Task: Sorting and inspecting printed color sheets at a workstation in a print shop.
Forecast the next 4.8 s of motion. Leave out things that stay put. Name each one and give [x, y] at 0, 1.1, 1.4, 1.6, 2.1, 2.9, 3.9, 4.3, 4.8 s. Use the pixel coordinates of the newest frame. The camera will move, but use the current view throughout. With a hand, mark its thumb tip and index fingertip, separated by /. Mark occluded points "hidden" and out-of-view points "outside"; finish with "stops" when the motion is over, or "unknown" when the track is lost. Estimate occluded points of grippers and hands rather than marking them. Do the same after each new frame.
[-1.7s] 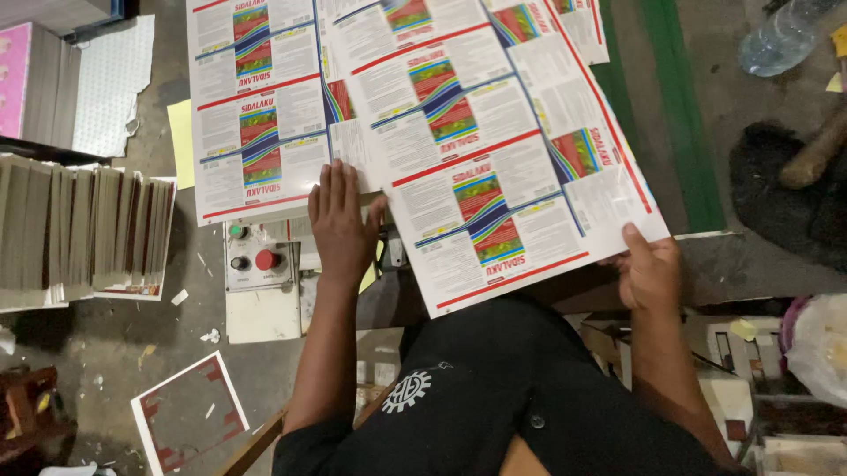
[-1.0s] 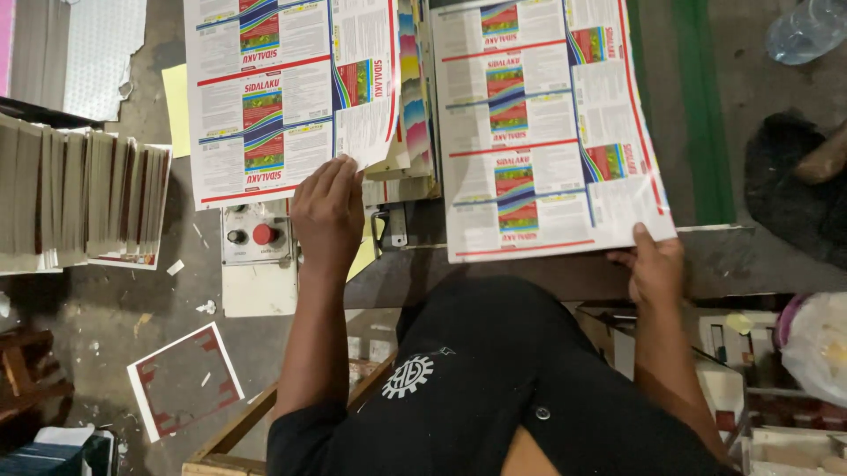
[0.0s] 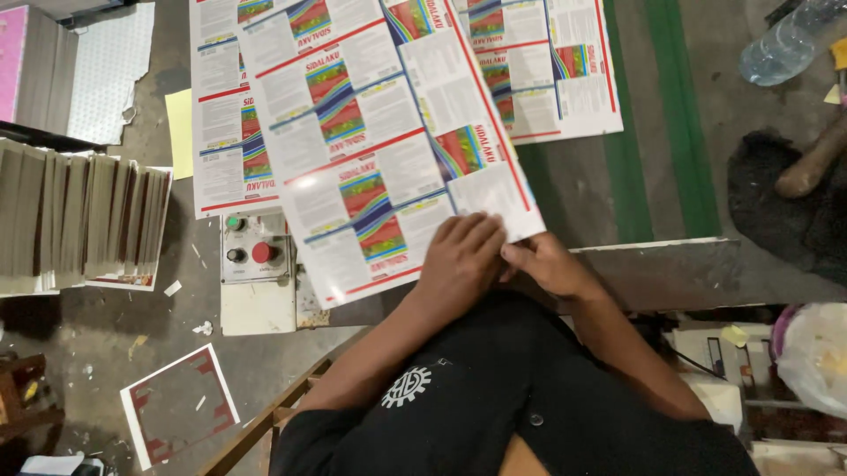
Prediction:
printed label sheet: [377, 132] [532, 134] [522, 109] [521, 87] [542, 49] hidden hidden hidden hidden
printed label sheet: [232, 99] [286, 92] [285, 89] [284, 82] [363, 108] [524, 120] [512, 76] [540, 34] [540, 34]
printed label sheet: hidden hidden hidden hidden [227, 88] [227, 88] [286, 83] [356, 109] [444, 124]
left hand: [499, 250]/[496, 228] [348, 188]/[345, 174] [349, 190]/[347, 174] [345, 188]/[342, 173] [479, 232]/[477, 216] [382, 186]/[351, 153] [351, 182]/[346, 169] [484, 229]/[480, 214] [399, 190]/[386, 162]
right hand: [507, 250]/[494, 235] [634, 247]/[627, 244] [612, 216]/[607, 210] [608, 193]/[607, 182] [528, 233]/[517, 214] [657, 233]/[653, 223] [609, 207]/[614, 189] [526, 230]/[514, 213] [603, 211]/[596, 201]

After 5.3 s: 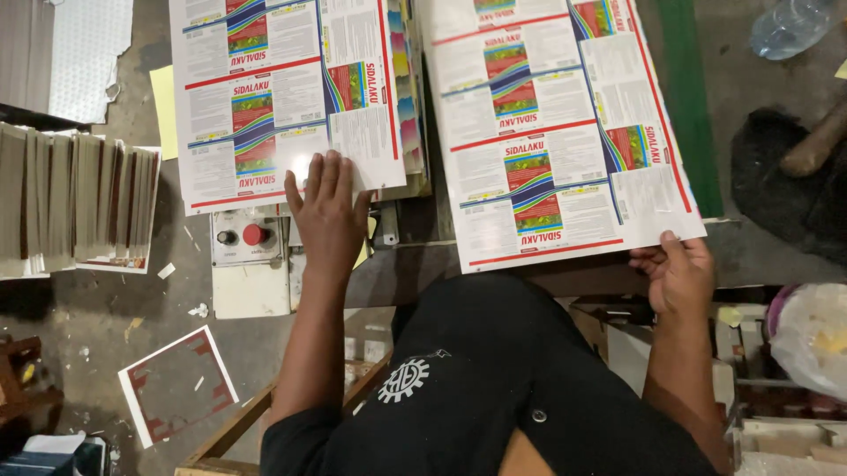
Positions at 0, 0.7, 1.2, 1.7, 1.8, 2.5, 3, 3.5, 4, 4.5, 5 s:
printed label sheet: [549, 116] [528, 91] [531, 36] [531, 36] [531, 36] hidden hidden hidden hidden hidden hidden
printed label sheet: [282, 73] [294, 86] [316, 99] [408, 124] [437, 128] [542, 103] [506, 63] outside outside hidden hidden
printed label sheet: hidden hidden [186, 87] [186, 87] [186, 87] [262, 50] [256, 46] [288, 49] [399, 89] [519, 101] [525, 88]
printed label sheet: hidden hidden hidden hidden hidden hidden hidden [219, 29] [219, 29] [219, 29] [265, 48]
left hand: [368, 190]/[342, 160] [353, 186]/[351, 171] [409, 210]/[404, 192] [488, 238]/[479, 204] [456, 220]/[443, 182] [357, 171]/[351, 151] [360, 169]/[357, 152] [427, 191]/[423, 173] [472, 213]/[463, 183] [385, 172]/[340, 131] [356, 170]/[353, 150]
right hand: [668, 232]/[662, 225] [620, 197]/[613, 189] [574, 207]/[573, 189] [561, 204]/[550, 192] [592, 201]/[581, 188] [660, 222]/[656, 212] [605, 172]/[601, 165] [556, 198]/[555, 179] [558, 191]/[547, 183] [645, 207]/[642, 193] [621, 209]/[616, 204]

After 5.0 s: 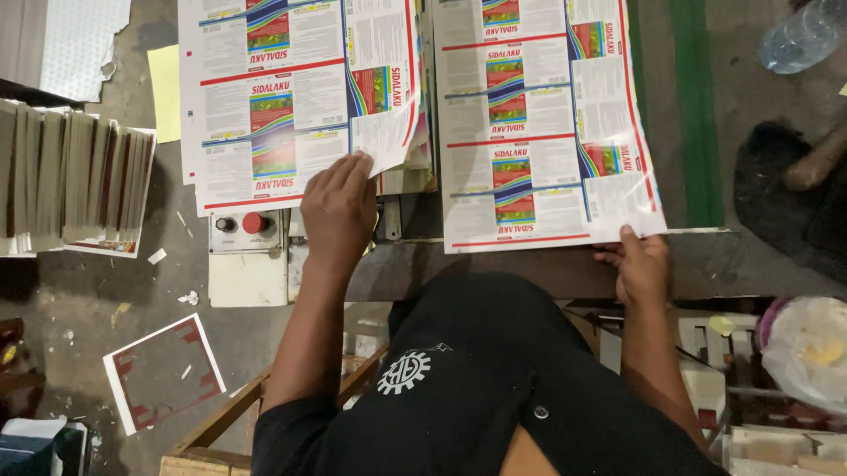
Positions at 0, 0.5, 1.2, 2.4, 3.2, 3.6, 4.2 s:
printed label sheet: [540, 103] [533, 66] [552, 12] hidden hidden hidden hidden
printed label sheet: [304, 73] [293, 73] [360, 86] [538, 97] [566, 26] [566, 26] hidden
printed label sheet: hidden hidden [207, 60] [290, 62] [365, 98] [426, 112] [561, 109]
left hand: [367, 178]/[366, 158] [374, 181]/[370, 163] [471, 213]/[468, 190] [366, 170]/[363, 155] [486, 212]/[481, 197] [480, 216]/[474, 186] [371, 181]/[349, 147]
right hand: [625, 226]/[620, 220] [613, 178]/[608, 169] [512, 213]/[504, 192] [610, 226]/[603, 220] [545, 211]/[538, 191] [571, 200]/[560, 188] [670, 232]/[669, 218]

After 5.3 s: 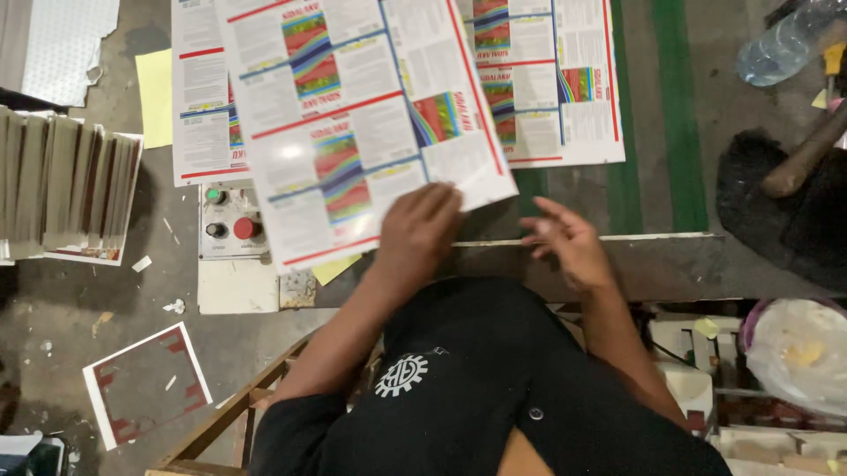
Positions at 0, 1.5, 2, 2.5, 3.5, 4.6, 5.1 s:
printed label sheet: [357, 106] [525, 110] [539, 55] [539, 55] hidden hidden hidden
printed label sheet: [205, 79] [295, 77] [299, 72] [391, 116] [554, 121] [543, 43] [543, 43]
printed label sheet: hidden hidden hidden [218, 74] [288, 69] [342, 99] [421, 120]
left hand: [459, 217]/[458, 196] [353, 171]/[351, 156] [359, 175]/[357, 159] [499, 239]/[497, 217] [358, 176]/[353, 154] [442, 212]/[438, 193] [474, 221]/[463, 190]
right hand: [550, 219]/[546, 198] [616, 249]/[611, 243] [606, 209]/[614, 195] [509, 234]/[497, 222] [647, 247]/[645, 236] [563, 210]/[558, 195] [563, 208]/[550, 203]

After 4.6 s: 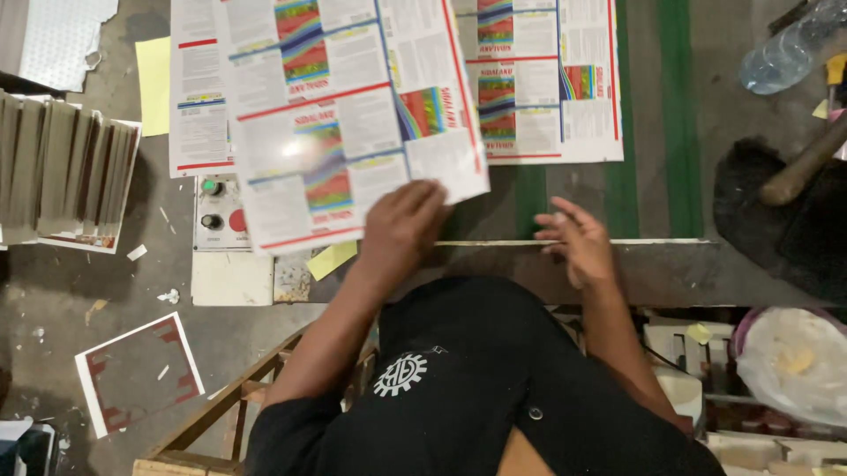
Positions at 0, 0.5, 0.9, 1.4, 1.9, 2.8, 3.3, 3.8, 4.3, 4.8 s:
printed label sheet: [347, 95] [425, 119] [532, 120] [540, 128] [533, 76] [589, 37] hidden hidden hidden hidden
printed label sheet: [199, 73] [199, 73] [199, 73] [301, 67] [309, 68] [471, 137] [554, 125] [528, 120] [553, 62] [553, 62]
printed label sheet: hidden hidden hidden hidden hidden [273, 68] [273, 68] [302, 79] [317, 73] [410, 123]
left hand: [444, 212]/[441, 193] [475, 222]/[465, 191] [379, 171]/[336, 131] [349, 163]/[348, 153] [365, 170]/[360, 155] [420, 181]/[412, 161] [371, 184]/[351, 150] [357, 171]/[355, 156] [382, 185]/[379, 169] [515, 250]/[511, 223]
right hand: [564, 214]/[560, 198] [564, 212]/[552, 206] [648, 235]/[643, 227] [631, 255]/[625, 248] [611, 205]/[607, 193] [602, 222]/[595, 209] [646, 249]/[640, 241] [607, 243]/[603, 233] [600, 217]/[609, 204] [529, 223]/[511, 217]

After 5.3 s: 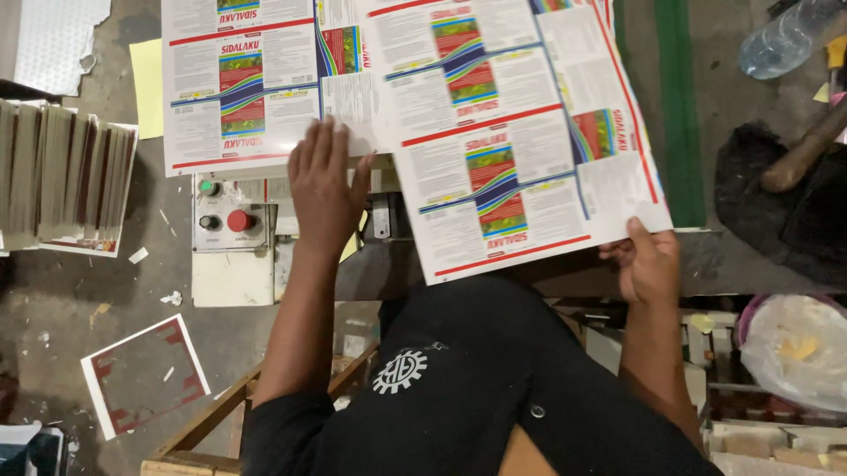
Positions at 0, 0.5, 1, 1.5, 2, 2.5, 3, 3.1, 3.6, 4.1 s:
printed label sheet: [510, 119] [541, 119] [531, 85] [566, 40] [566, 40] hidden hidden hidden hidden hidden
printed label sheet: [267, 56] [283, 70] [305, 73] [344, 96] [431, 118] [555, 105] [526, 110] [521, 99] [544, 43] [544, 43]
printed label sheet: hidden hidden hidden [217, 64] [217, 64] [217, 64] [288, 68] [291, 69] [306, 66] [403, 114]
left hand: [370, 157]/[348, 133] [350, 169]/[344, 150] [372, 171]/[368, 155] [440, 202]/[437, 187] [472, 218]/[467, 187] [381, 179]/[342, 133] [351, 161]/[348, 144] [356, 158]/[352, 145] [378, 175]/[375, 156] [512, 246]/[509, 214]
right hand: [632, 221]/[626, 212] [641, 248]/[633, 244] [606, 197]/[599, 193] [571, 208]/[568, 192] [570, 206]/[559, 195] [653, 227]/[652, 213] [611, 236]/[607, 231] [602, 225]/[597, 219] [594, 214]/[596, 199] [528, 213]/[519, 197]

